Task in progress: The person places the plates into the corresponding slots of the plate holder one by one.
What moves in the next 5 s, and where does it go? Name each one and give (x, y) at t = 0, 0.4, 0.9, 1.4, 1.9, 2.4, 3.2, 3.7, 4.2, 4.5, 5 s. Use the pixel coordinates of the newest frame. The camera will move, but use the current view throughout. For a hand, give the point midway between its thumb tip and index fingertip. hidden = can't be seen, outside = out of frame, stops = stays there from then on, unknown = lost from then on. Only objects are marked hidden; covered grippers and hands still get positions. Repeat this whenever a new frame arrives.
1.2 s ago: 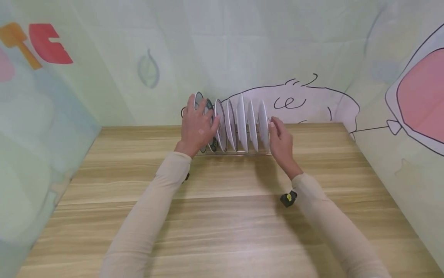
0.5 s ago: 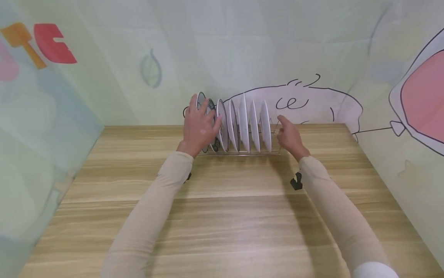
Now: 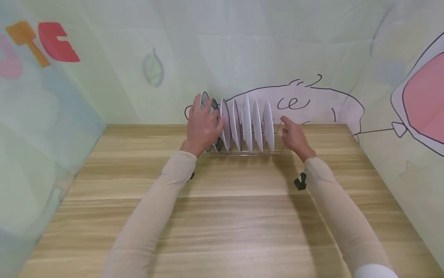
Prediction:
wire plate rack filled with plates: (239, 130) (246, 129) (246, 129) (246, 132) (244, 135) (242, 137) (241, 138) (241, 138) (241, 139) (239, 140) (238, 142)
left hand: (212, 115) (218, 115) (218, 115) (217, 113) (216, 114) (215, 113) (216, 112) (211, 108) (210, 107) stops
right hand: (274, 124) (279, 123) (279, 124) (280, 131) (280, 140) (279, 147) (268, 144) (267, 147) (266, 152) (264, 157) (259, 166)

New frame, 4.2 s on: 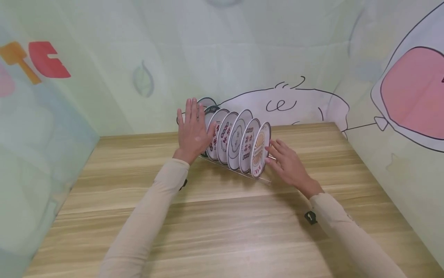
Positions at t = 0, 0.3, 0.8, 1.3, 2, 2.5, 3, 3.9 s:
left hand: (200, 113) (200, 112) (200, 110) (203, 109) (206, 107) (210, 129) stops
right hand: (257, 153) (255, 159) (251, 167) (245, 178) (242, 182) (243, 182) (240, 187) (229, 202)

